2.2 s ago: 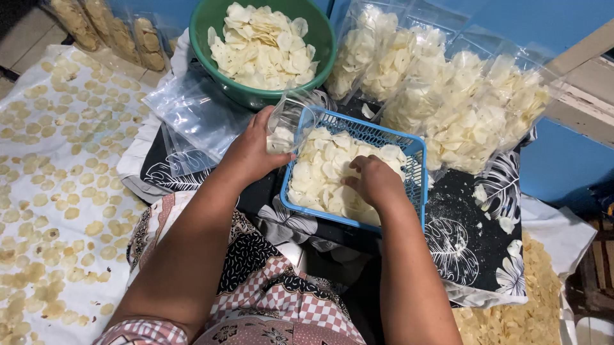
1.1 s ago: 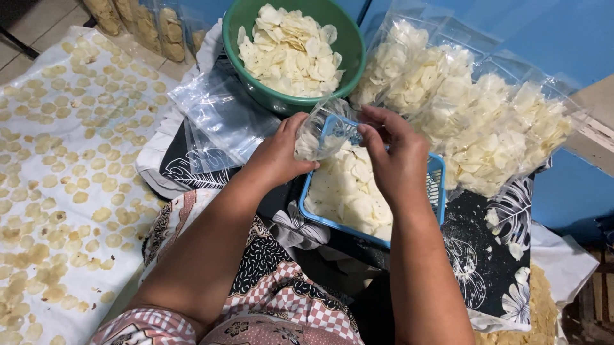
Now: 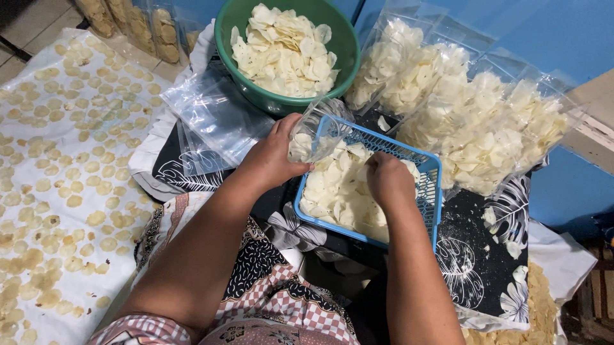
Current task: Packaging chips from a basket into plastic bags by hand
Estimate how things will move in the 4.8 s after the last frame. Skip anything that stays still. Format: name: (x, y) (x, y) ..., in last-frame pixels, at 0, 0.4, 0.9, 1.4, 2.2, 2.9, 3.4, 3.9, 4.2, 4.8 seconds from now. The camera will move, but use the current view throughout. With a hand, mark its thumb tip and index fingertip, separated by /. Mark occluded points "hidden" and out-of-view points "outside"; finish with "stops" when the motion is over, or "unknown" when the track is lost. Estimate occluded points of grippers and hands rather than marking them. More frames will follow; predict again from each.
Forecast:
right hand: (373, 169)/(369, 166) (369, 145)/(356, 125) (387, 166)/(381, 164) (379, 171)/(378, 163) (357, 138)/(359, 113) (368, 192)/(380, 174) (363, 185)/(365, 176) (393, 138)/(391, 137) (366, 139)/(371, 115) (341, 186)/(335, 168)

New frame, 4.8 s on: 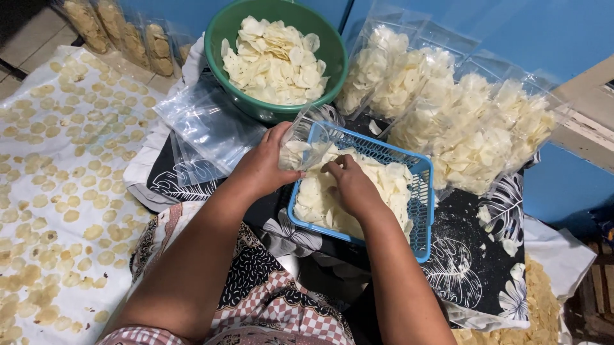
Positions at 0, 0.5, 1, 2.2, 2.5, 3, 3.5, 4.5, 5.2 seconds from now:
clear plastic bag: (306, 140) (305, 140) (304, 140) (304, 141) (306, 142) (305, 141) (304, 141) (292, 127) (294, 134)
left hand: (300, 176)/(289, 126) (298, 176)/(288, 127) (298, 176)/(288, 127) (297, 176)/(288, 128) (297, 175)/(289, 128) (297, 177)/(288, 129) (297, 177)/(288, 128) (297, 162)/(279, 115) (296, 166)/(280, 125)
right hand: (334, 191)/(327, 173) (359, 170)/(360, 166) (368, 173)/(365, 174) (357, 149)/(357, 134) (347, 192)/(349, 175) (362, 176)/(362, 175) (362, 137)/(364, 139) (352, 187)/(352, 184) (361, 175)/(356, 172)

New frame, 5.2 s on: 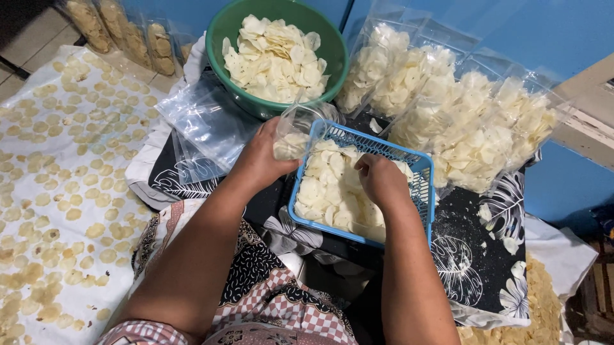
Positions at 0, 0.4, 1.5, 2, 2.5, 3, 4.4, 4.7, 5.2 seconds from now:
right hand: (363, 172)/(358, 170) (368, 168)/(363, 163) (380, 165)/(377, 158) (360, 181)/(356, 176) (370, 126)/(368, 120) (364, 124)/(361, 110) (346, 125)/(347, 118) (351, 127)/(348, 115) (370, 210)/(372, 187)

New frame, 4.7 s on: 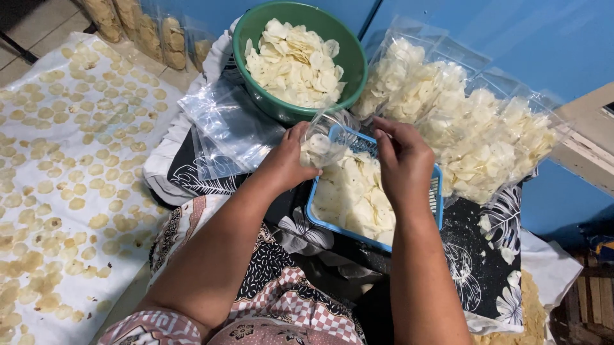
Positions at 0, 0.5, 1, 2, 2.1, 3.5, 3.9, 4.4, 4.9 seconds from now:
clear plastic bag: (324, 140) (326, 139) (324, 139) (325, 140) (325, 140) (320, 145) (314, 158) (302, 135) (304, 133)
pale chip: hidden hidden hidden hidden hidden (393, 144) (320, 163) hidden hidden
left hand: (318, 173)/(306, 127) (316, 170)/(304, 126) (318, 170)/(305, 124) (315, 173)/(311, 128) (316, 173)/(311, 128) (309, 181)/(303, 133) (303, 196)/(304, 142) (305, 167)/(290, 121) (305, 164)/(290, 121)
right hand: (377, 135)/(375, 123) (379, 215)/(382, 193) (389, 189)/(391, 190) (343, 127)/(340, 124) (348, 125)/(342, 122) (389, 152)/(396, 145) (338, 163)/(345, 133) (377, 175)/(375, 170) (357, 184)/(358, 179)

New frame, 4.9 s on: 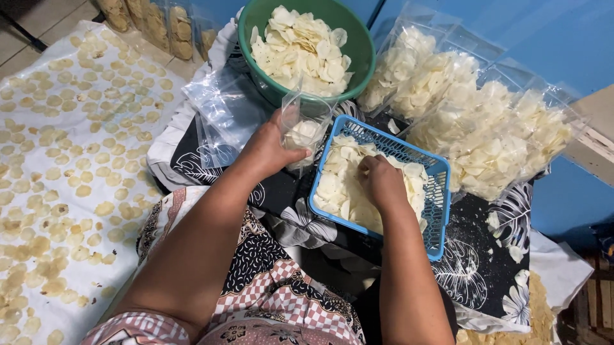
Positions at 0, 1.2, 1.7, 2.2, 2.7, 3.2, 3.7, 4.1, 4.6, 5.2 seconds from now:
clear plastic bag: (305, 125) (320, 140) (319, 139) (319, 139) (321, 141) (320, 136) (314, 133) (310, 128) (316, 134) (321, 137)
left hand: (306, 156)/(291, 112) (309, 178)/(304, 126) (309, 175)/(302, 126) (308, 175)/(302, 125) (310, 179)/(307, 126) (310, 171)/(303, 121) (314, 169)/(302, 122) (314, 164)/(297, 117) (314, 169)/(301, 120) (314, 176)/(306, 124)
right hand: (360, 178)/(361, 173) (388, 153)/(383, 145) (353, 171)/(351, 148) (386, 144)/(388, 142) (357, 144)/(351, 142) (396, 140)/(390, 133) (403, 153)/(399, 148) (352, 201)/(349, 180) (372, 176)/(367, 166) (376, 142)/(374, 114)

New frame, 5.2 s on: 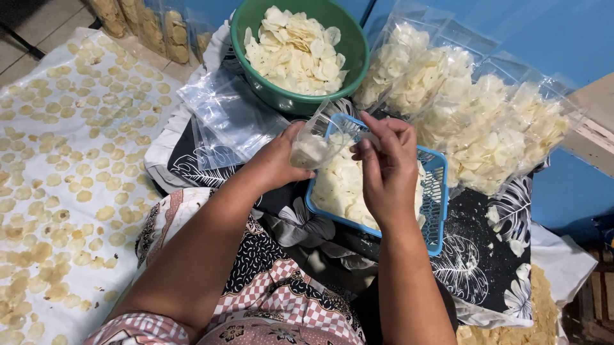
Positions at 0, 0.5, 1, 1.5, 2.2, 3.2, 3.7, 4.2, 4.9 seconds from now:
clear plastic bag: (318, 137) (318, 137) (319, 138) (310, 127) (314, 139) stops
left hand: (312, 176)/(302, 125) (311, 177)/(302, 126) (311, 176)/(303, 125) (312, 162)/(294, 115) (312, 174)/(301, 124) (311, 166)/(297, 121) (311, 174)/(299, 125) stops
right hand: (370, 140)/(366, 113) (385, 139)/(385, 128) (380, 140)/(376, 131) (362, 181)/(360, 169) (393, 141)/(396, 136) (414, 146)/(413, 136) (384, 173)/(379, 165) (401, 142)/(402, 139) (361, 129)/(352, 112)

